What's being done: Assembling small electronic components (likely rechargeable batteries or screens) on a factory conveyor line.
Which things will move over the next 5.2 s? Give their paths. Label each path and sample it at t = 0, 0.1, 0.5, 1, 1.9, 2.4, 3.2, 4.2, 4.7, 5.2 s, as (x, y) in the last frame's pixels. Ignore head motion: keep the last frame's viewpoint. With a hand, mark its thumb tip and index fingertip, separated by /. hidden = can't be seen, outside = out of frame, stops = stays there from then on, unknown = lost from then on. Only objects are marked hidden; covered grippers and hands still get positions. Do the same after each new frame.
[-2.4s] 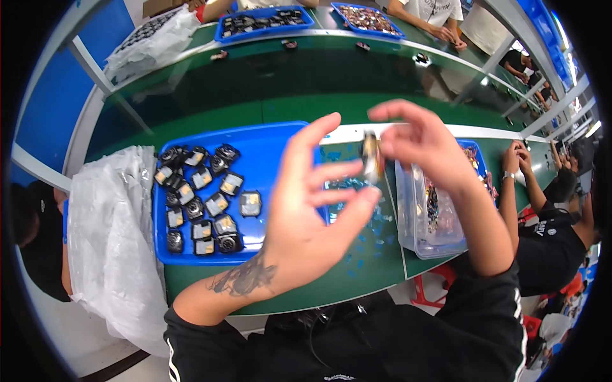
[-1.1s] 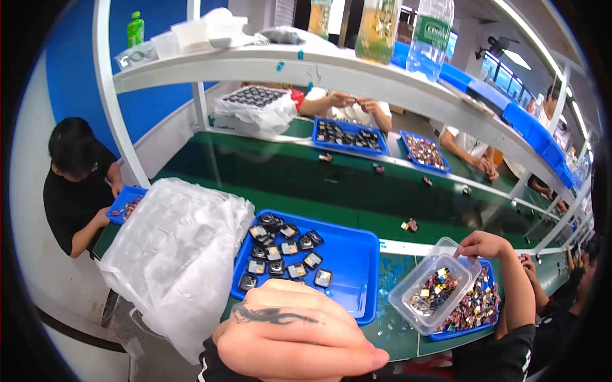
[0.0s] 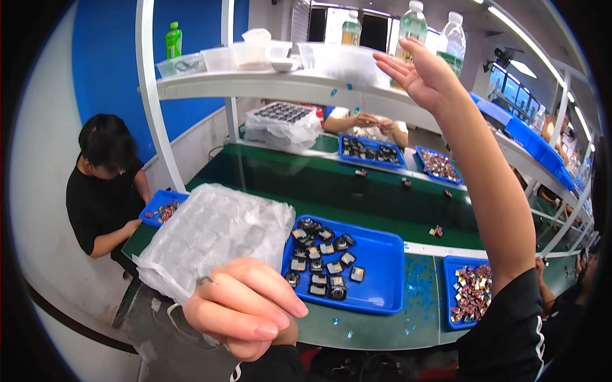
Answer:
black camera shell: (358, 274) (358, 274) (358, 274) (377, 268) (419, 276) (424, 275) (420, 272) (427, 266) (428, 269) (430, 271)
left hand: (268, 340)/(267, 328) (261, 344)/(263, 330) (275, 289)/(313, 271) (398, 228)/(400, 218) (420, 280)/(420, 271) (427, 297)/(430, 286) (427, 287)/(426, 288) (420, 275)/(427, 252) (423, 281)/(429, 264) (422, 283)/(431, 268)
right hand: (400, 41)/(400, 44) (397, 47)/(394, 48) (361, 252)/(365, 244) (379, 273)/(384, 265) (494, 293)/(496, 289) (442, 287)/(444, 282) (436, 290)/(436, 282) (432, 281)/(435, 276) (426, 278)/(430, 273) (425, 280)/(433, 277)

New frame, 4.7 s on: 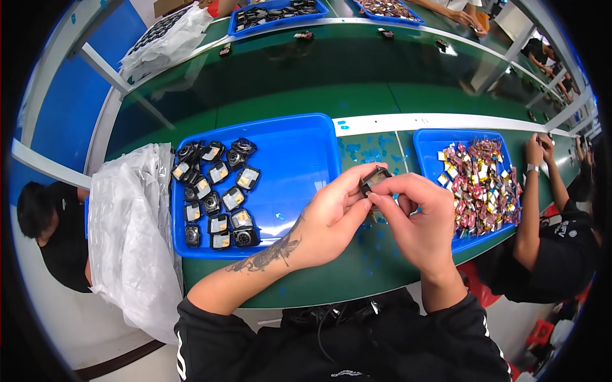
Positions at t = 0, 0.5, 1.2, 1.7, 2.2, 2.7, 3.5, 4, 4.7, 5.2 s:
black camera shell: (377, 181) (382, 184) (369, 189) (374, 188) (379, 202) (380, 199) (382, 201) (364, 99) (395, 94) (395, 94)
red circuit board with battery: (379, 208) (384, 214) (378, 207) (392, 212) (396, 218) (386, 209) (383, 210) (362, 100) (394, 92) (394, 92)
black camera shell: (248, 178) (248, 178) (248, 178) (248, 178) (248, 178) (248, 178) (248, 178) (288, 181) (347, 186) (366, 202)
left hand: (372, 204)/(381, 167) (373, 206)/(386, 173) (352, 210)/(365, 175) (373, 214)/(389, 193) (379, 227)/(385, 215) (381, 222)/(393, 175) (379, 218)/(392, 176) (272, 169)/(262, 148) (340, 212)/(352, 163) (356, 194)/(371, 188)
right hand: (378, 197)/(382, 189) (378, 198)/(390, 194) (374, 211)/(371, 200) (400, 208)/(398, 199) (405, 219)/(407, 217) (391, 213)/(410, 192) (383, 213)/(403, 182) (370, 110)/(375, 90) (359, 191)/(354, 178) (459, 172)/(469, 165)

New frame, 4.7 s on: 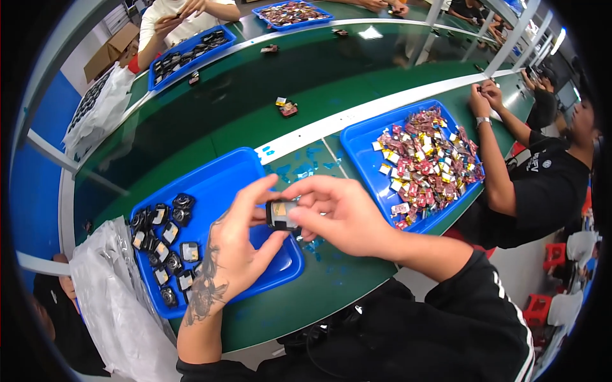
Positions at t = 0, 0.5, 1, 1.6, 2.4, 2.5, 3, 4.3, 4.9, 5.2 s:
black camera shell: (282, 214) (313, 222) (274, 211) (265, 228) (285, 230) (291, 237) (291, 236) (297, 219) (303, 219) (312, 221)
red circuit board with battery: hidden hidden hidden (317, 228) (322, 242) (318, 244) (330, 257) (315, 240) (311, 241) (315, 236)
left hand: (284, 240)/(278, 192) (294, 218)/(309, 207) (285, 198)/(297, 182) (323, 227)/(337, 216) (337, 238)/(333, 234) (338, 247)/(336, 240) (341, 243)/(344, 239) (314, 222)/(315, 190) (321, 230)/(319, 194) (321, 234)/(323, 200)
right hand: (293, 217)/(287, 204) (402, 157)/(410, 146) (434, 147)/(431, 148) (352, 220)/(352, 215) (351, 232)/(351, 210) (342, 233)/(339, 224) (350, 238)/(353, 235) (333, 228)/(333, 221) (330, 220)/(329, 213) (331, 222)/(340, 218)

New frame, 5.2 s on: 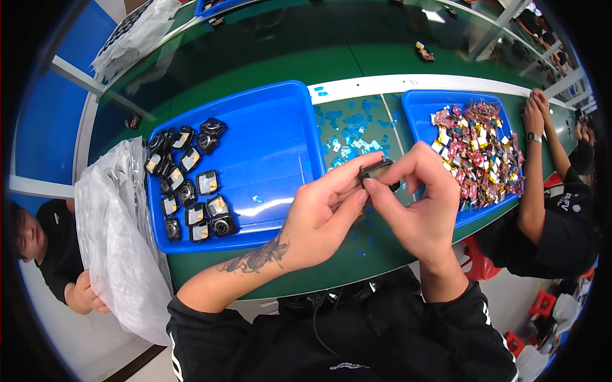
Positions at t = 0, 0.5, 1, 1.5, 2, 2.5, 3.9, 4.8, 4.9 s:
black camera shell: (377, 172) (371, 155) (374, 179) (370, 177) (361, 179) (341, 69) (377, 56) stops
red circuit board with battery: (371, 192) (373, 188) (389, 195) (371, 190) (361, 185) (322, 68) (371, 52) stops
black camera shell: (208, 182) (208, 182) (208, 182) (208, 182) (208, 182) hidden (343, 152) (343, 159) (340, 160)
left hand: (363, 193)/(373, 156) (350, 180)/(363, 145) (369, 210)/(374, 200) (367, 202)/(378, 176) (363, 194)/(364, 138) (248, 168)/(241, 134) (343, 158)/(348, 132) (364, 191)/(365, 180) (364, 187)/(363, 178)
right hand: (377, 182)/(389, 180) (384, 202)/(390, 181) (395, 200)/(399, 192) (383, 193)/(396, 168) (374, 189)/(388, 149) (365, 69)/(360, 51) (468, 114)/(467, 106) (376, 180)/(381, 174) (379, 191)/(381, 188)

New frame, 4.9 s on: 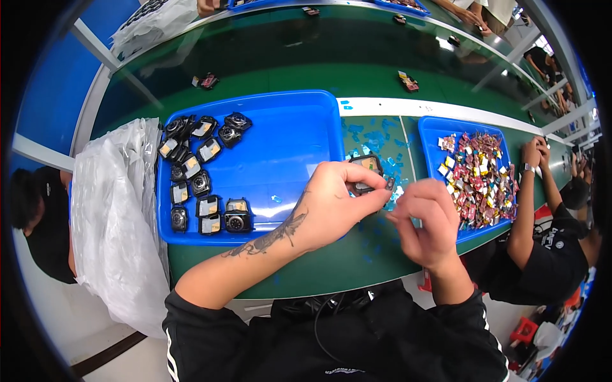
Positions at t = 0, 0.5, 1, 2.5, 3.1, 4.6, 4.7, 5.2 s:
black camera shell: (365, 170) (379, 179) (379, 155) (398, 175) (385, 148) (398, 180) (398, 179) (381, 169)
red circuit board with battery: (389, 185) (390, 201) (405, 194) (385, 196) (391, 175) (398, 187) (399, 186) (381, 177)
left hand: (382, 198)/(381, 190) (388, 205)/(390, 201) (369, 174)/(384, 140) (372, 193)/(391, 162) (367, 168)/(369, 122) (377, 200)/(398, 169) (377, 200)/(398, 168) (373, 189)/(381, 148)
right hand: (396, 202)/(401, 199) (407, 188)/(401, 175) (407, 190)/(408, 178) (385, 181)/(410, 180) (407, 177)/(423, 148) (394, 191)/(413, 165) (393, 191)/(413, 166) (382, 184)/(395, 147)

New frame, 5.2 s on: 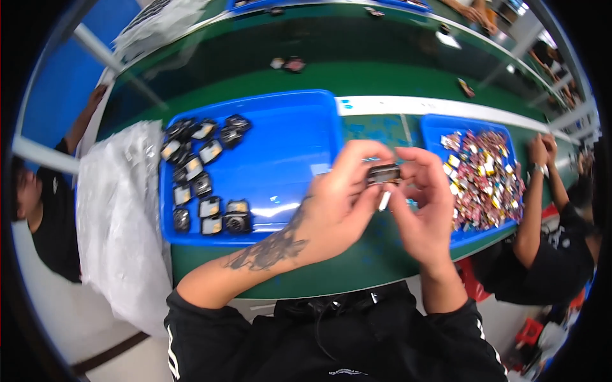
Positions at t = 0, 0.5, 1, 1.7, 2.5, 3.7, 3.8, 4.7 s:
black camera shell: (383, 174) (417, 69) (457, 83) stops
red circuit board with battery: (384, 181) (413, 67) (456, 81) stops
black camera shell: hidden hidden hidden (339, 148) (353, 159) (368, 176) (369, 176) (371, 208)
red circuit board with battery: hidden hidden hidden hidden (472, 174) (398, 190) (398, 187) (404, 223)
left hand: (379, 192)/(388, 150) (252, 139)/(249, 117) (252, 155)/(256, 129) (353, 147)/(347, 131) (361, 144)/(366, 154) (384, 201)/(388, 192) (384, 201)/(387, 192) (399, 217)/(408, 211)
right hand: (388, 187)/(402, 149) (406, 79)/(417, 70) (451, 78)/(452, 77) (478, 163)/(480, 154) (477, 168)/(477, 161) (406, 191)/(413, 187) (405, 193)/(411, 189) (414, 217)/(412, 200)

